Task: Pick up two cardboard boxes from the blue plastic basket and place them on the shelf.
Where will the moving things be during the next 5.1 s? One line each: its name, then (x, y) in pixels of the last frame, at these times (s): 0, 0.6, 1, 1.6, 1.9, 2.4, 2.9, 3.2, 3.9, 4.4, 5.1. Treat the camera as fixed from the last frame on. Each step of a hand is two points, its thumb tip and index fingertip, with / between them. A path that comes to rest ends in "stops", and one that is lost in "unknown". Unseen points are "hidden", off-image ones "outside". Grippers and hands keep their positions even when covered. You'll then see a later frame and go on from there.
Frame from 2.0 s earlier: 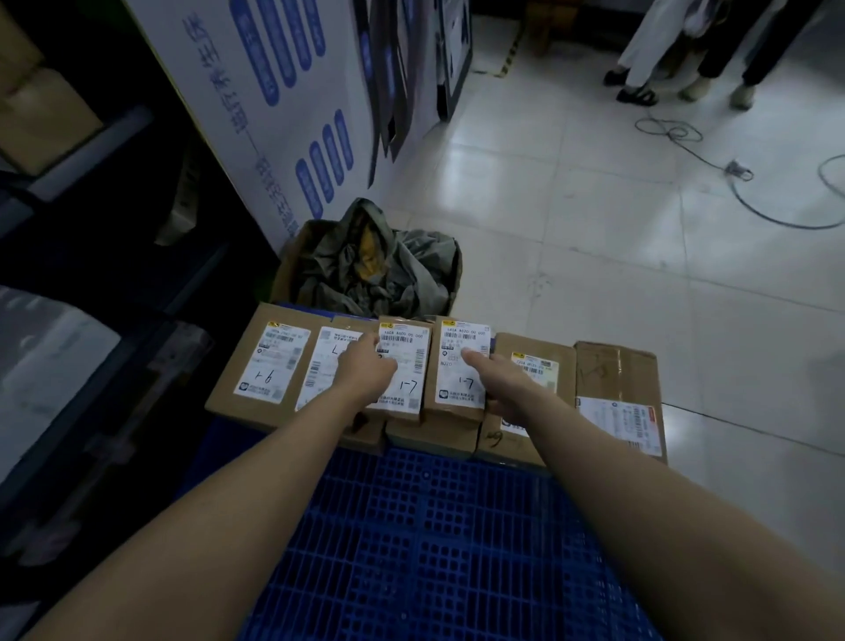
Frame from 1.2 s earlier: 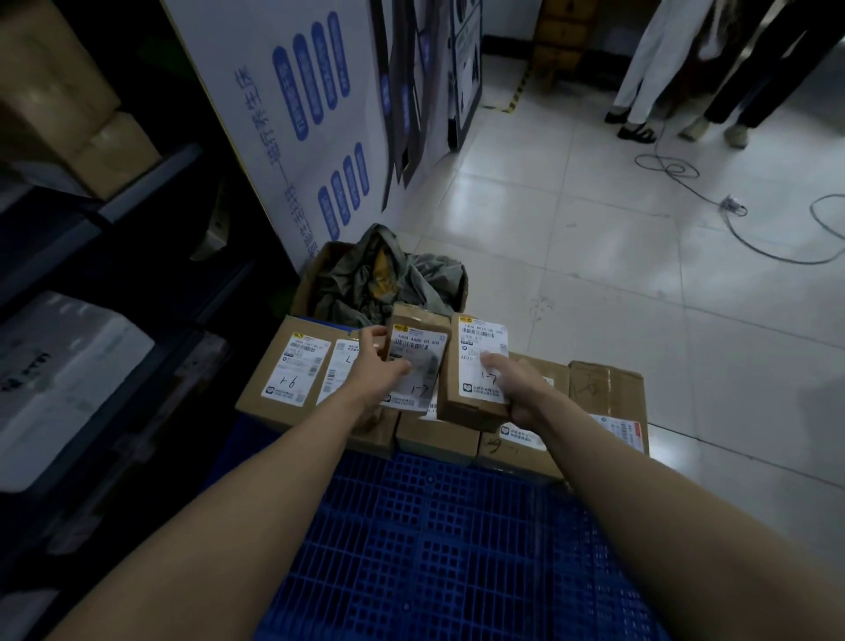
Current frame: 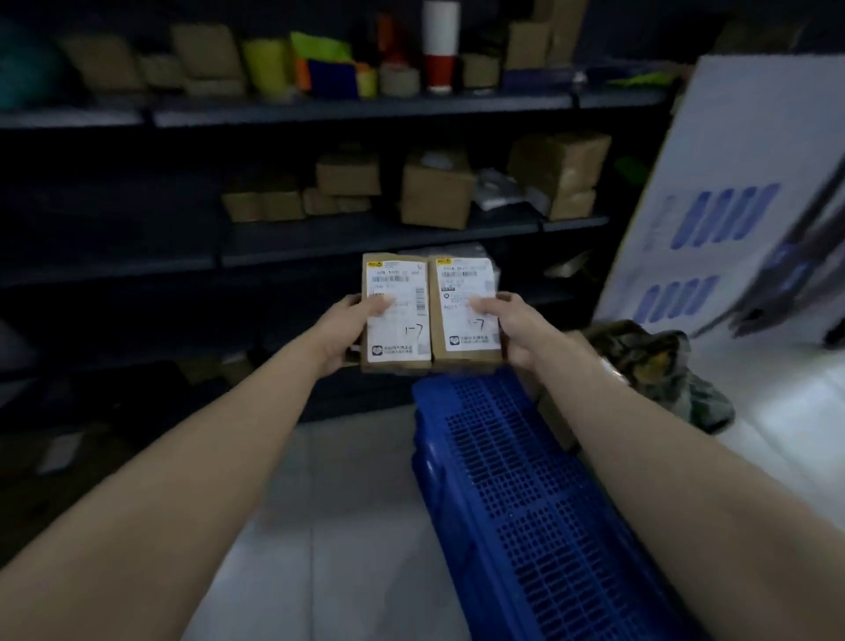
small cardboard box labeled 1-7: (396, 312) outside hidden hidden hidden hidden hidden hidden hidden hidden hidden
small cardboard box labeled 1-7: (465, 311) outside outside hidden hidden hidden hidden hidden hidden hidden hidden
left hand: (390, 299)/(383, 299) outside unknown
right hand: (467, 308)/(482, 302) outside outside unknown

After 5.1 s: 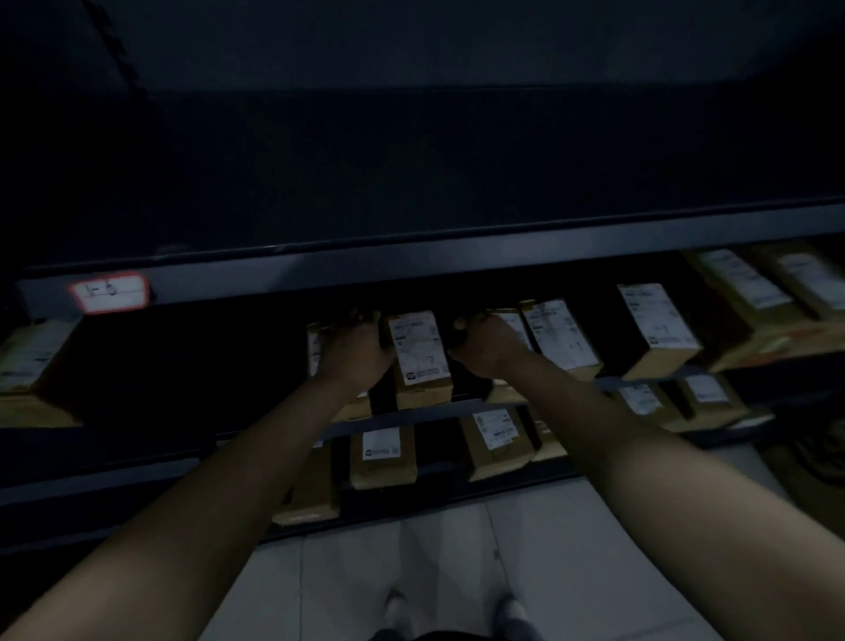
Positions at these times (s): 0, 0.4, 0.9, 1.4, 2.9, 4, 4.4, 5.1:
left hand: (392, 339)/(376, 313) (623, 372)/(616, 343) outside unknown
right hand: (446, 341)/(457, 316) (659, 376)/(660, 349) outside unknown

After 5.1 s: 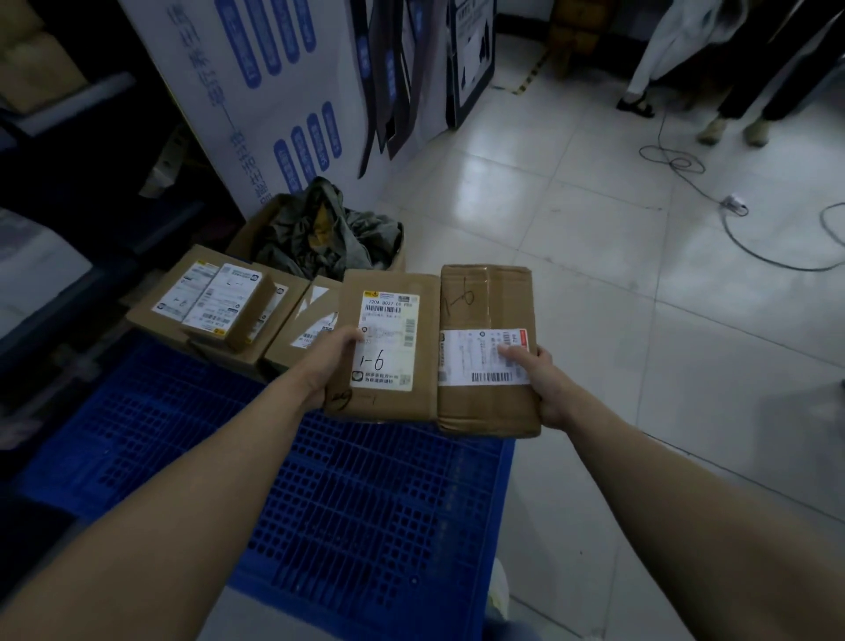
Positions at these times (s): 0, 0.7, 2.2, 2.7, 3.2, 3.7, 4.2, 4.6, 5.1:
cardboard box with white and green 1-6 label: (384, 345) outside hidden hidden hidden hidden hidden hidden hidden
taped cardboard box with white and red label: (487, 350) (211, 270) hidden hidden hidden hidden hidden hidden hidden
left hand: (364, 335)/(377, 342) outside unknown
right hand: (493, 351)/(518, 348) (150, 276)/(270, 258) unknown

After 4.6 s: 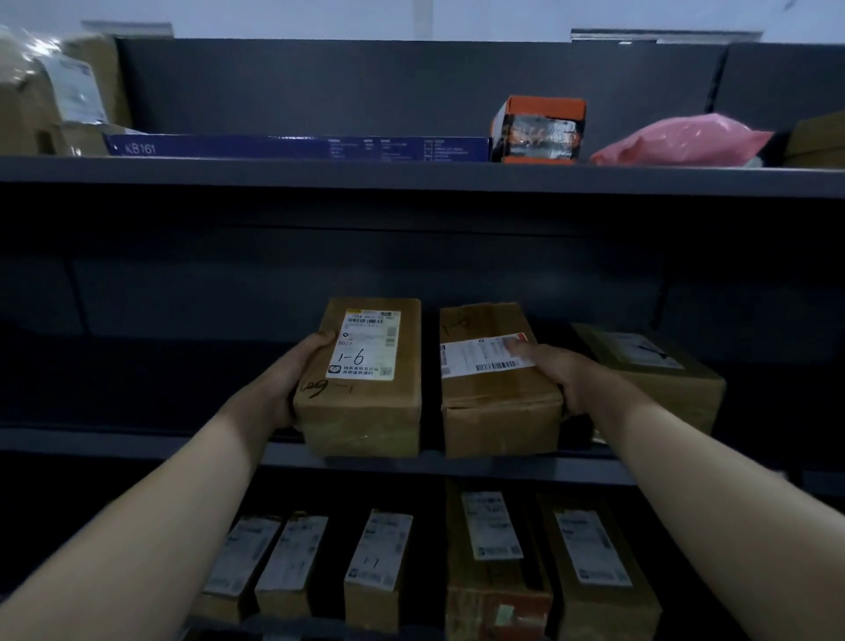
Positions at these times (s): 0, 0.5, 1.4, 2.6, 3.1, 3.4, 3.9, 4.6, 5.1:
cardboard box with white and green 1-6 label: (362, 375) (364, 384) (377, 449) stops
taped cardboard box with white and red label: (498, 378) (491, 397) (478, 408) stops
left hand: (337, 332)/(351, 354) (335, 329)/(335, 355) outside unknown
right hand: (499, 340)/(503, 368) (503, 362)/(520, 371) outside unknown

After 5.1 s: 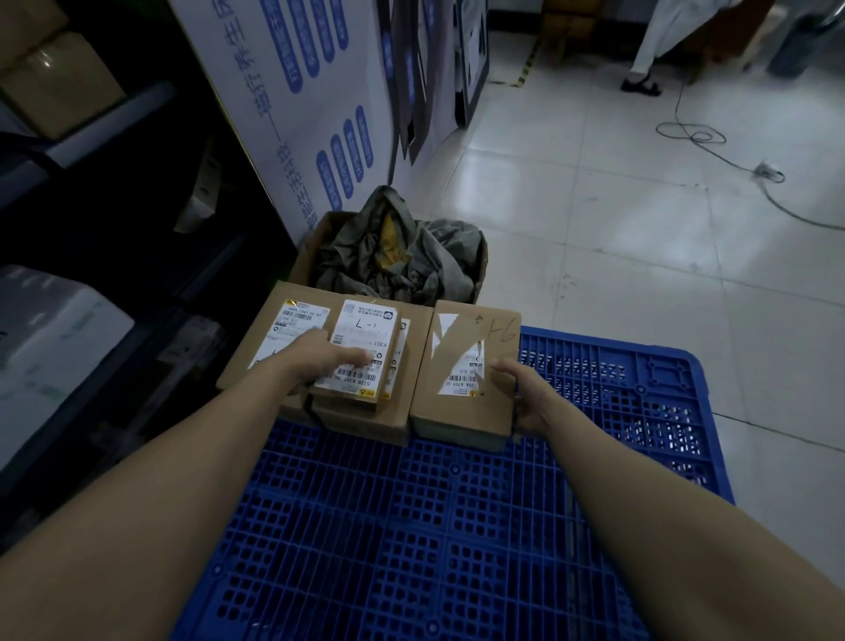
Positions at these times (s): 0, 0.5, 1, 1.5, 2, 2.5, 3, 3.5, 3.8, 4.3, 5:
small cardboard box with upside-down 1-7 label: (359, 350) (367, 352) (363, 312) hidden hidden hidden hidden hidden hidden hidden hidden
cardboard box with torn label: (466, 373) (465, 367) (475, 304) outside hidden hidden hidden hidden hidden hidden hidden
left hand: (373, 361)/(366, 352) (384, 363)/(371, 355) (351, 328)/(353, 320) unknown
right hand: (484, 365)/(485, 379) (484, 365)/(484, 379) (499, 295)/(540, 296) unknown

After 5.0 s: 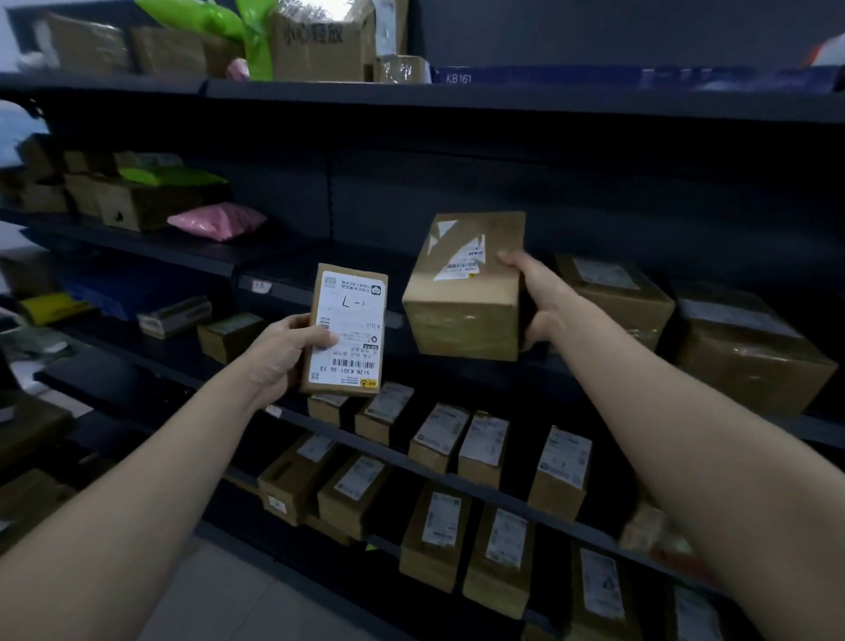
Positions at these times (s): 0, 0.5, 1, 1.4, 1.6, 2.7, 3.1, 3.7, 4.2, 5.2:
small cardboard box with upside-down 1-7 label: (346, 330) (320, 334) (315, 329) (278, 362) (253, 379) (297, 372) (281, 348) hidden hidden hidden
cardboard box with torn label: (466, 284) (469, 282) (491, 297) (491, 297) (491, 297) (491, 297) (491, 297) (491, 297) hidden hidden
left hand: (336, 342)/(331, 323) (313, 342)/(311, 325) (306, 336)/(313, 320) (271, 366)/(280, 361) (252, 380)/(257, 382) (300, 371)/(299, 375) (321, 368)/(338, 360) outside unknown
right hand: (487, 254)/(484, 286) (489, 248)/(491, 275) (398, 250)/(413, 240) (305, 308)/(316, 292) (304, 342)/(312, 331) (315, 356)/(327, 349) (346, 351)/(357, 343) outside unknown

